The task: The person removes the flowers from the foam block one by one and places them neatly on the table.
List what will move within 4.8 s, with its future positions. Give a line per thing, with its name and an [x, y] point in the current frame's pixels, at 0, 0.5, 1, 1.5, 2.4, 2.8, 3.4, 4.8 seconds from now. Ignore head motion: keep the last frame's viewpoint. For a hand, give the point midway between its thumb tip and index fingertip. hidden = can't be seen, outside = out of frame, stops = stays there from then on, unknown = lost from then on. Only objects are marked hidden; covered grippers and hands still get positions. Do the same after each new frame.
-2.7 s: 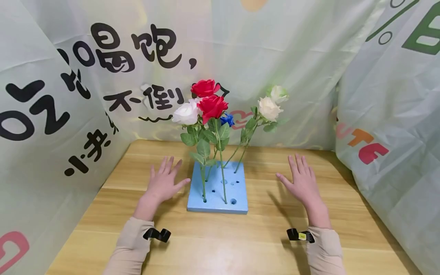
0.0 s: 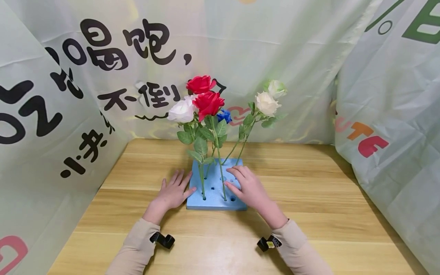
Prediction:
red rose: [209, 105] [209, 105] [209, 104] [213, 105] [235, 107] [252, 93] [277, 84] [318, 101]
right hand: [229, 178] [225, 181] [225, 182] [226, 181] [233, 177] [245, 168] [260, 161] [317, 172]

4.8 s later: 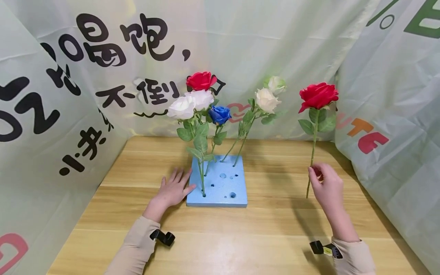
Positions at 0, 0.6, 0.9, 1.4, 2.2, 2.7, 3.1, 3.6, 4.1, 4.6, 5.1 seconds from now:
red rose: [318, 97] [313, 112] [310, 121] [301, 134] [291, 144] stops
right hand: [317, 169] [326, 177] [328, 180] [326, 185] [322, 184] [317, 174] [307, 167] [292, 161] [270, 160] [243, 169] [219, 179]

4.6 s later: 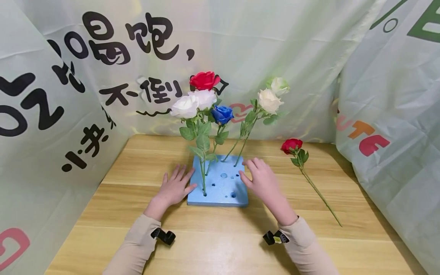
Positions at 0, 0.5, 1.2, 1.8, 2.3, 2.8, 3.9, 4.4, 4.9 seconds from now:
white rose: [184, 108] [184, 108] [184, 108] [186, 104] [213, 96] [200, 99] [227, 114] [244, 124] [273, 126]
right hand: [245, 169] [220, 178] [206, 179] [207, 177] [215, 175] [232, 174] [284, 172] [304, 178] [332, 185]

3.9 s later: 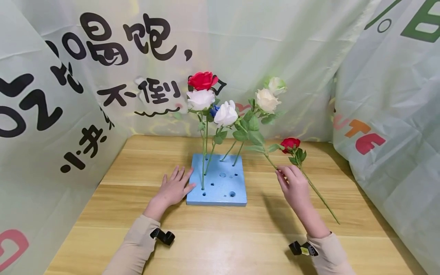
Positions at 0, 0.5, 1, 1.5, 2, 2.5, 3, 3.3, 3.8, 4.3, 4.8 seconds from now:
white rose: [225, 114] [242, 123] [270, 126] [286, 127] [289, 128] [274, 132] [271, 141] [271, 143] [272, 143] [276, 144] [276, 144]
right hand: [281, 171] [302, 176] [329, 183] [343, 188] [334, 187] [317, 182] [312, 185] [310, 186] [309, 190] [306, 177] [297, 170]

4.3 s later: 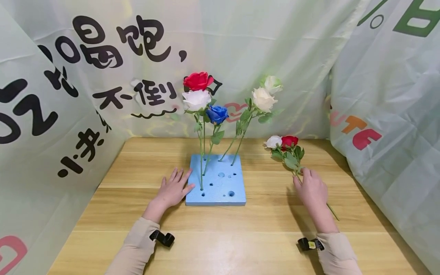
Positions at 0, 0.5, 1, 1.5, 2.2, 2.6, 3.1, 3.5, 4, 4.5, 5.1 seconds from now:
white rose: [197, 100] [197, 100] [197, 100] [197, 100] [197, 100] [197, 100] [195, 101] [207, 104] [217, 106] [222, 104] [235, 101]
right hand: [303, 175] [295, 168] [276, 162] [249, 160] [214, 164] [205, 166] [204, 169] [208, 172] [211, 172] [212, 171] [221, 170]

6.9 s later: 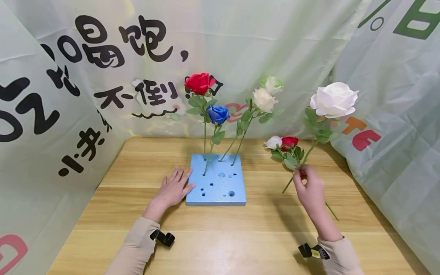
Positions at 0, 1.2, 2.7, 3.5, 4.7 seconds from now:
white rose: [334, 101] [297, 114] [260, 143] [253, 145] [253, 145]
right hand: [302, 172] [307, 182] [295, 185] [295, 177] [269, 164]

